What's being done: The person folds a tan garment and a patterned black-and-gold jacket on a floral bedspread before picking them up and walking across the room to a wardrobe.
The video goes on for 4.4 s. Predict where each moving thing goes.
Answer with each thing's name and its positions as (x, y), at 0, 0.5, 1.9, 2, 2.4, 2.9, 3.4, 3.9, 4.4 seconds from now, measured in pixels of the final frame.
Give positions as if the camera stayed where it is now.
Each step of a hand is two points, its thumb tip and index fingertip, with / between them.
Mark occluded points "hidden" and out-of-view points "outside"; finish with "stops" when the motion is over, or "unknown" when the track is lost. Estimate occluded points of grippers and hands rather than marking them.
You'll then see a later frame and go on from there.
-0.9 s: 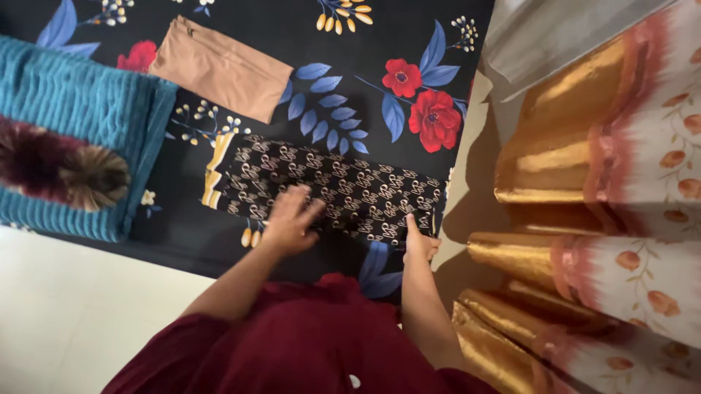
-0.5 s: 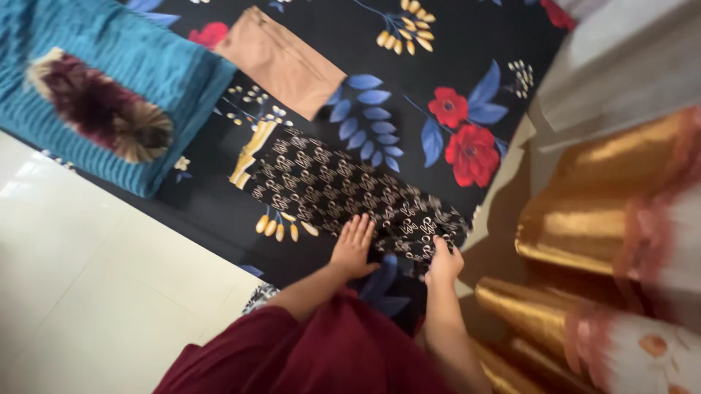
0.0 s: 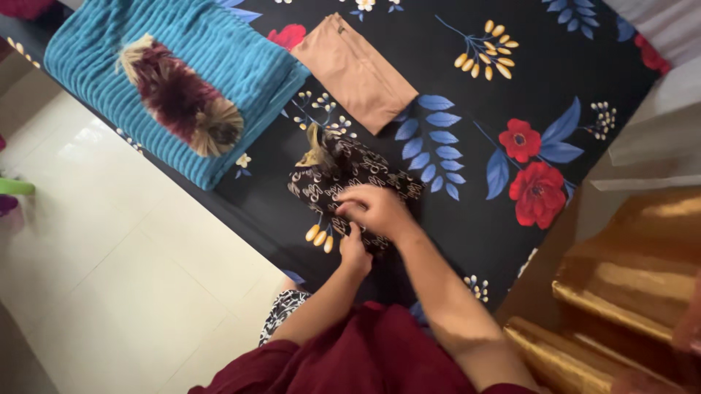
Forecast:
black-and-gold patterned jacket: (350, 181) (348, 186) (356, 184) (352, 190) (332, 209) (313, 187) (274, 164) stops
left hand: (358, 221)/(361, 215) (353, 226)/(354, 226) (328, 219)/(307, 201) (327, 222)/(309, 211) (308, 202)/(307, 204) (290, 137)/(294, 142) (234, 201)/(234, 190) (74, 361)/(64, 340) outside/(27, 356)
right hand: (348, 202)/(346, 192) (372, 167)/(379, 146) (377, 226)/(390, 227) (371, 233)/(374, 234) (359, 232)/(368, 239) (342, 194)/(336, 192) (296, 186)/(308, 177) (42, 347)/(53, 347) (111, 307)/(122, 283)

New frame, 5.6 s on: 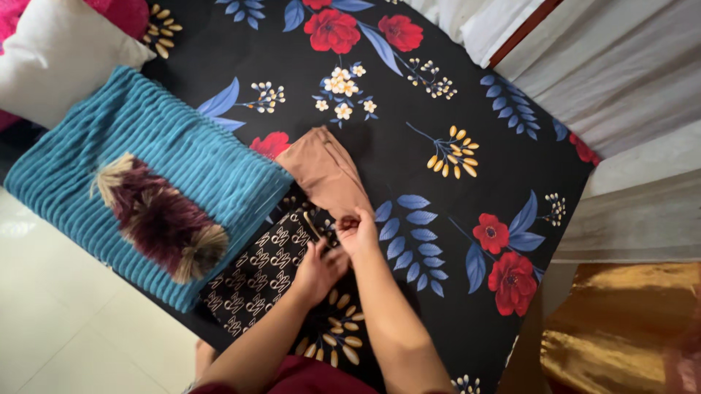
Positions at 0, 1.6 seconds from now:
black-and-gold patterned jacket: (263, 271) (246, 263)
folded tan garment: (326, 175) (286, 269)
left hand: (309, 241)/(330, 237) (212, 307)/(209, 297)
right hand: (356, 208)/(354, 215) (254, 317)/(246, 311)

